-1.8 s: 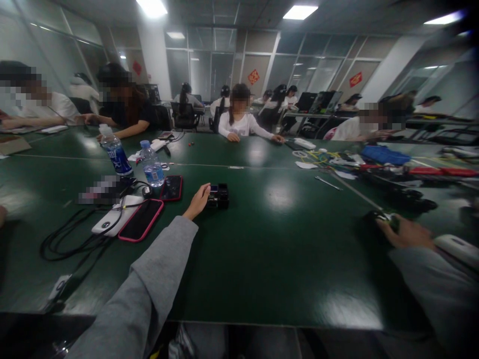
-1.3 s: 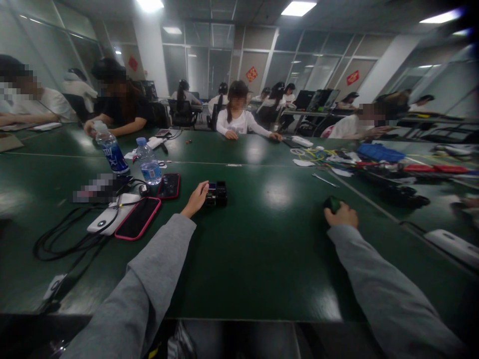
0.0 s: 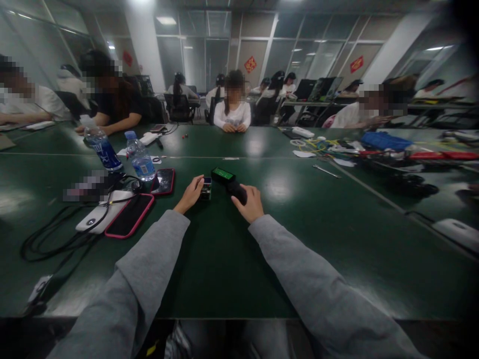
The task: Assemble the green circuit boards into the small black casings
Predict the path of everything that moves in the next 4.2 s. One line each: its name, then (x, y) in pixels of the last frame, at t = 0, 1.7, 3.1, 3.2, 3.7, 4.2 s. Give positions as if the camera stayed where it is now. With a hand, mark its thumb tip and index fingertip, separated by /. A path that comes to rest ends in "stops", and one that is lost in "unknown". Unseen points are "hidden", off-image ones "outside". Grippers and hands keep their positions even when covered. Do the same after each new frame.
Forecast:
green circuit board module: (206, 188) (209, 189) (219, 189) stops
small black casing: (237, 191) (399, 223) stops
left hand: (203, 180)/(204, 176) (203, 181)/(207, 177) (206, 187)/(208, 180) (206, 187)/(208, 180) (207, 188)/(211, 185) (207, 188)/(212, 187)
right hand: (236, 194)/(241, 186) (337, 208)/(358, 193) (225, 193)/(226, 188) (227, 193)/(227, 189) (220, 195)/(227, 188) (221, 195)/(226, 187)

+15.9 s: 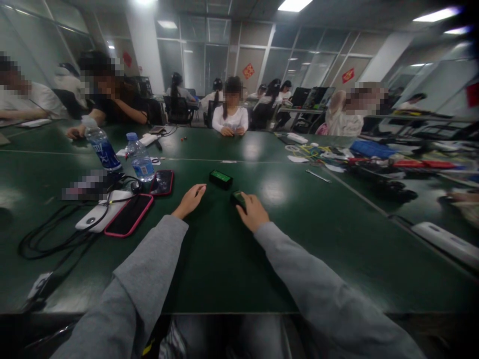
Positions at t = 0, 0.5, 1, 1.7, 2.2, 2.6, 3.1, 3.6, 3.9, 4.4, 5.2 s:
green circuit board module: (239, 198) (209, 196) (205, 196) (206, 191) stops
small black casing: (234, 200) (209, 201) (208, 203) (209, 197) stops
small black casing: (220, 182) (220, 182) (221, 181) (223, 183) (224, 184) (225, 184) (225, 183) (226, 181) (217, 182) (224, 169) (235, 178)
right hand: (238, 206)/(240, 193) (222, 193)/(221, 185) (224, 189)/(225, 179) (226, 187)/(233, 179) (226, 188)/(230, 178) (225, 186)/(231, 178) (229, 188)/(232, 177) (229, 188)/(231, 176) (220, 192)/(218, 179) (227, 181)/(228, 169) (217, 190)/(213, 180)

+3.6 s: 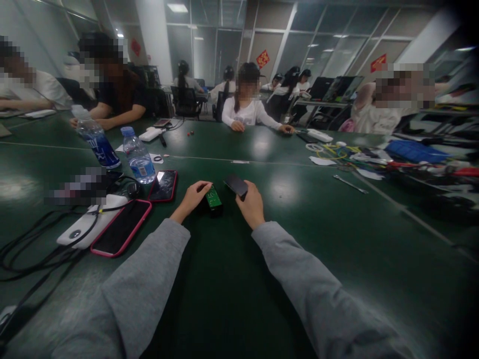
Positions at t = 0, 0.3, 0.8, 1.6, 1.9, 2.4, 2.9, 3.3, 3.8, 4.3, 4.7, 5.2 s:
green circuit board module: (213, 198) (213, 198) (213, 198) (213, 197) (212, 197) (213, 198) (214, 199) (221, 203) (217, 210) (212, 219) (207, 226) (207, 226)
small black casing: (216, 209) (215, 210) (215, 209) (215, 209) (214, 209) (215, 210) (212, 209) (216, 214) (219, 217) (215, 218) (216, 217) (264, 213)
green circuit board module: (232, 186) (229, 186) (223, 186) (222, 185) (226, 183) stops
small black casing: (236, 185) (226, 187) (235, 172) (247, 182) stops
left hand: (210, 185)/(212, 184) (210, 185)/(212, 184) (210, 185)/(212, 185) (210, 185)/(212, 185) (210, 185)/(212, 184) (210, 185)/(212, 184) (212, 189)/(212, 187) (210, 193)/(209, 190) (189, 198)/(191, 194) (188, 201)/(184, 211) (182, 205)/(177, 213) (186, 205)/(181, 214)
right hand: (239, 195)/(243, 182) (229, 201)/(227, 184) (238, 190)/(241, 174) (226, 198)/(221, 186) (228, 196)/(225, 183) (233, 192)/(233, 181) (217, 206)/(228, 195) (223, 207)/(229, 200) (217, 227)/(212, 209) (215, 232)/(215, 210) (221, 233)/(223, 209) (263, 222)/(267, 205)

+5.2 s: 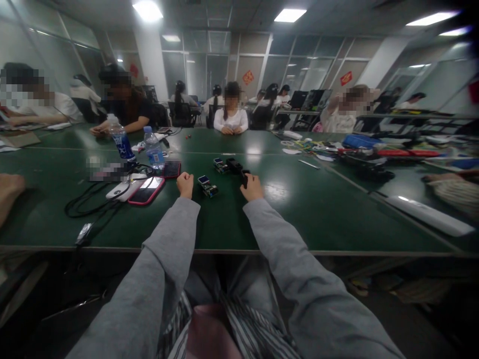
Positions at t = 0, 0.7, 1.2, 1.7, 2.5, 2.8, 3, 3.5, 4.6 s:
green circuit board module: (207, 185) (213, 187) (213, 186) (213, 185) (220, 189) (226, 192) (227, 192) (230, 194) (237, 191)
small black casing: (245, 178) (232, 180) (232, 181) (230, 184) (227, 183) (224, 177) (222, 176) (214, 180) (211, 183)
left hand: (191, 177)/(188, 181) (210, 177)/(207, 176) (212, 179)/(209, 175) (213, 179)/(209, 174) (214, 179)/(214, 179) (219, 183)/(218, 183) (220, 183)/(218, 184) (221, 184)/(217, 178) (221, 187)/(218, 179)
right hand: (244, 185)/(246, 173) (238, 176)/(236, 178) (235, 179)/(236, 176) (227, 191)/(230, 176) (230, 184)/(227, 176) (231, 185)/(232, 176) (233, 180)/(232, 177) (234, 174)/(226, 182) (233, 178)/(237, 174)

